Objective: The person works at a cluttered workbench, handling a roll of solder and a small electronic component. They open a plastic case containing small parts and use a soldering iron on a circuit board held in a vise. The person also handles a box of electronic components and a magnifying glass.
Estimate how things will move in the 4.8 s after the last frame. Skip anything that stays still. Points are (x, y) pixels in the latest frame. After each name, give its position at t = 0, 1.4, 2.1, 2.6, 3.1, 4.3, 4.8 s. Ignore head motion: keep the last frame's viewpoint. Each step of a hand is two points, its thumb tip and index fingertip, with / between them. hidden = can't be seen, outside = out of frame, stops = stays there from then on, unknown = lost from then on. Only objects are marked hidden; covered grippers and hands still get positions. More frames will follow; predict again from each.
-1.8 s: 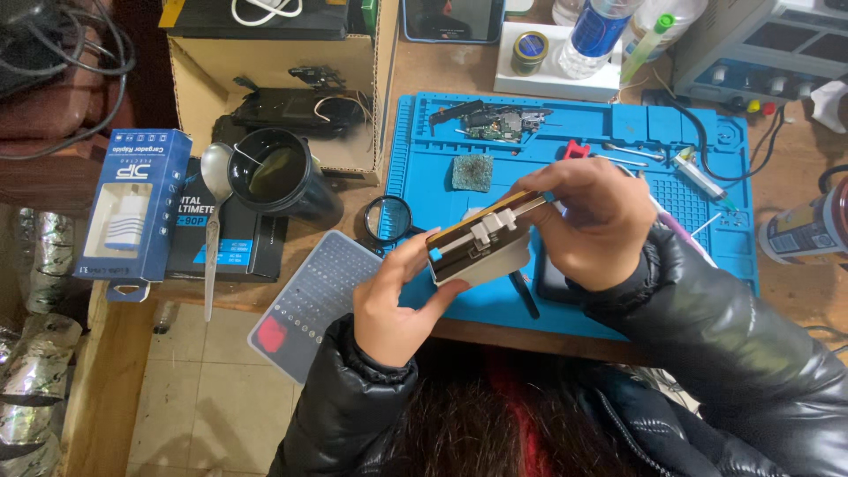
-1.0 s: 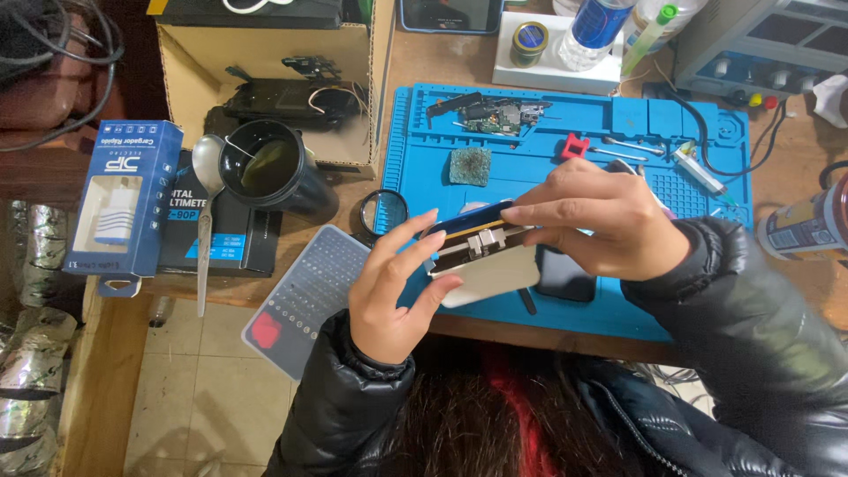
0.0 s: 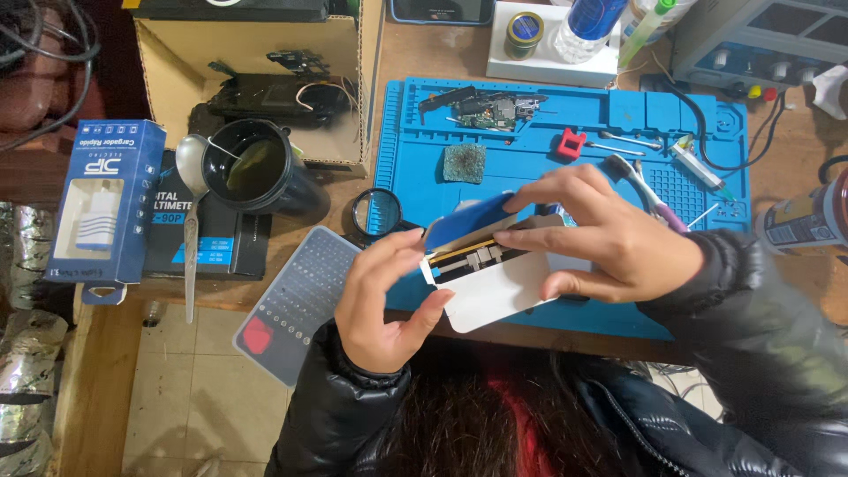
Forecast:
blue cardboard box for a circuit board holder: (485, 260) (491, 252) (491, 298) (559, 350) (536, 340) (763, 393) (676, 299)
left hand: (445, 296)/(417, 254) (441, 265)/(451, 245) (468, 304)/(436, 273) (484, 323)/(499, 321) (477, 320)/(488, 316) (650, 339)/(690, 333) (529, 254)/(502, 183)
right hand: (549, 296)/(499, 238) (512, 254)/(513, 232) (521, 295)/(490, 260) (548, 315)/(524, 313) (511, 300)/(479, 288) (648, 360)/(659, 310) (776, 296)/(783, 273)

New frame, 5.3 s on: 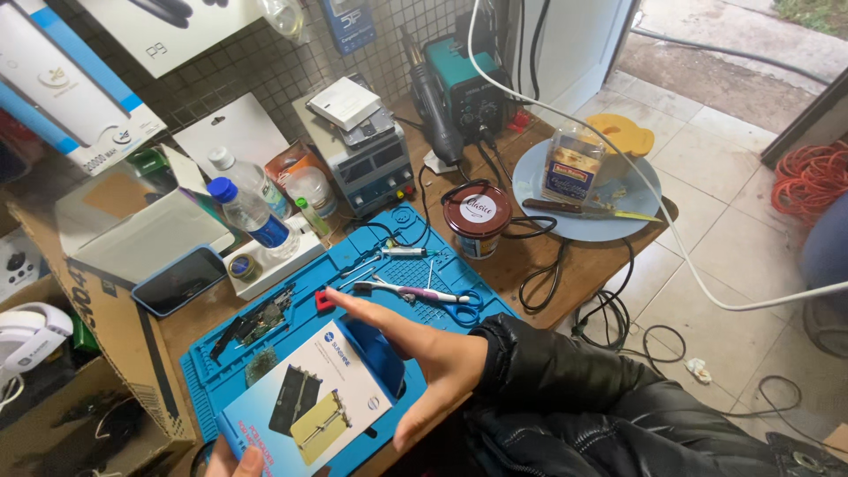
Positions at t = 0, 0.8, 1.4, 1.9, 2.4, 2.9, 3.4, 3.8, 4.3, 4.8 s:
blue cardboard box for a circuit board holder: (310, 404) (322, 418) (209, 406) (57, 218) (92, 235) (102, 224) stops
blue spool of solder wire: (351, 340) (351, 340) (351, 340) (351, 340) (351, 340) (351, 340) (351, 340) (348, 346) (347, 322) (239, 277)
left hand: (245, 428)/(239, 440) (260, 437)/(271, 407) outside unknown
right hand: (402, 439)/(342, 304) outside/(304, 415) (248, 392)/(192, 389) (84, 210)/(40, 195) (91, 228)/(95, 217) (156, 311)/(189, 298) (349, 358)/(329, 341) (354, 362)/(336, 343) (346, 346)/(331, 321) (234, 301)/(227, 273)

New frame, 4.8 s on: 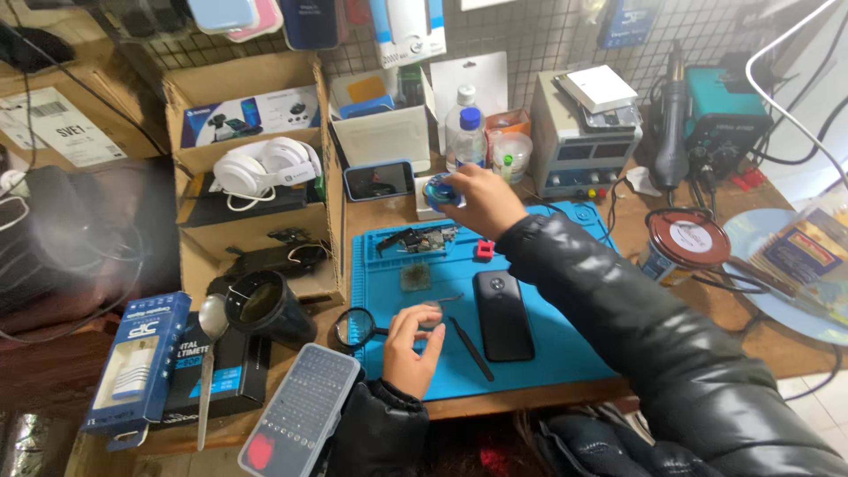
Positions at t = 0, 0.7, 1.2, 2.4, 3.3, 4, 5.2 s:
left hand: (440, 326)/(442, 319) (442, 333)/(441, 325) (444, 337)/(443, 327) (440, 339)/(441, 331) (410, 331)/(409, 320) (412, 330)/(412, 325) (419, 322)/(412, 318)
right hand: (439, 207)/(445, 184) (419, 163)/(421, 160) (428, 172)/(434, 168) (427, 152)/(421, 145) (449, 191)/(448, 179) (453, 201)/(457, 173) (434, 311)/(434, 299)

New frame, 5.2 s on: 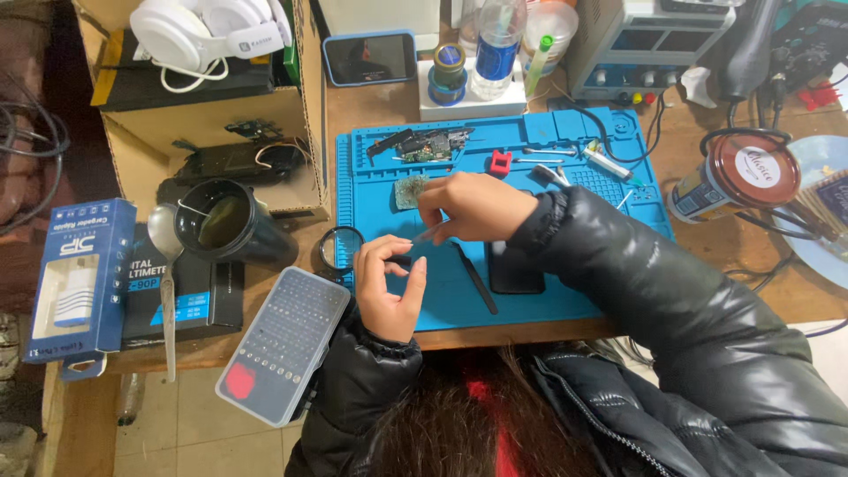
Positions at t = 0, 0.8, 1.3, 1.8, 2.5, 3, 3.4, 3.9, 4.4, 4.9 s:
small white and red desoldering wick spool: (427, 236) (417, 259) (424, 259) (422, 260) (424, 271) (427, 262) (437, 267) (453, 139) (446, 55) (447, 55)
left hand: (417, 258)/(409, 252) (420, 256)/(414, 243) (432, 260)/(419, 244) (433, 263)/(414, 242) (430, 277)/(423, 283) (434, 270)/(434, 271) (428, 276)/(427, 274) (425, 274)/(409, 242) (414, 284)/(405, 256) (410, 281)/(412, 274)
right hand: (433, 240)/(434, 226) (443, 237)/(441, 230) (435, 250)/(435, 239) (437, 265)/(431, 242) (444, 267)/(434, 257) (444, 271)/(432, 251) (463, 260)/(447, 264) (460, 135)/(457, 138) (431, 21)/(439, 30) (443, 38)/(437, 45)

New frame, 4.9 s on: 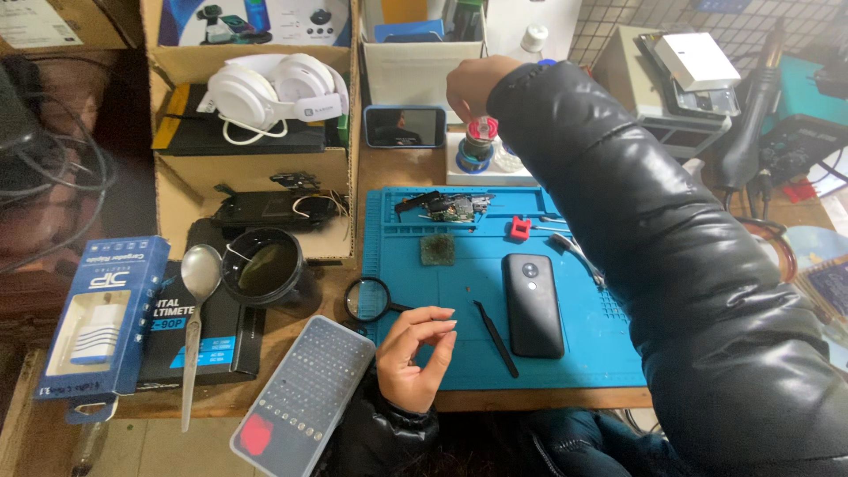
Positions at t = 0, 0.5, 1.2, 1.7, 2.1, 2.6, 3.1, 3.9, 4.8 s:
dirty square soldering sponge: (437, 249) (437, 249) (437, 246) (519, 185) (515, 187) (524, 198) (524, 198) (524, 198) hidden
black smartphone: (533, 305) (533, 305) (533, 305) (533, 305) (533, 305) (533, 305) (533, 305) (552, 304) (468, 148)
left hand: (451, 334)/(453, 327) (451, 336)/(453, 324) (434, 320)/(422, 306) (434, 317)/(420, 302) (454, 346)/(452, 333) (480, 386)/(482, 365) (474, 369)/(472, 398) (477, 358)/(486, 366) (467, 353)/(478, 363)
right hand: (478, 114)/(472, 119) (483, 80)/(479, 90) (471, 252)/(460, 245) (522, 192)/(519, 178) (539, 206)/(509, 181) (523, 229)/(517, 225) (561, 259)/(544, 262) (562, 309)/(553, 287) (457, 173)/(454, 134)

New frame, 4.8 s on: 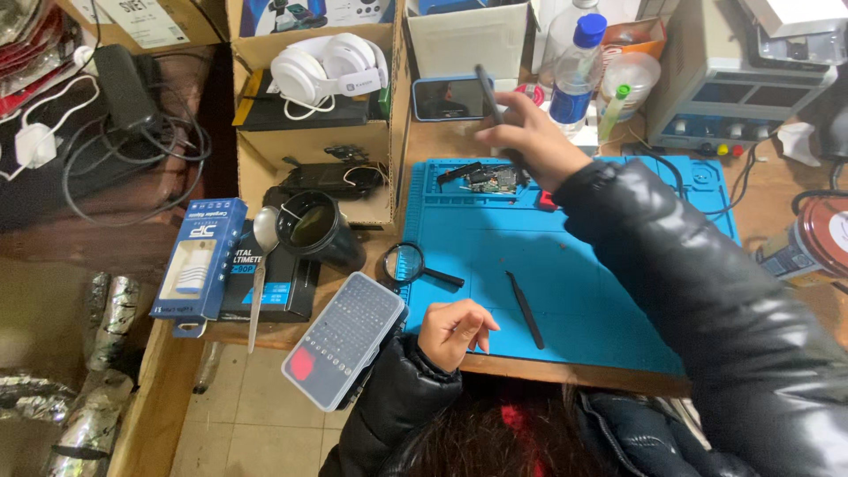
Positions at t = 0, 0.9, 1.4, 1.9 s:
black smartphone: (497, 117) (442, 168) (465, 171) (468, 179)
right hand: (479, 141)/(485, 103) (438, 193)/(434, 154) (460, 205)/(454, 150) (452, 124)/(454, 121)

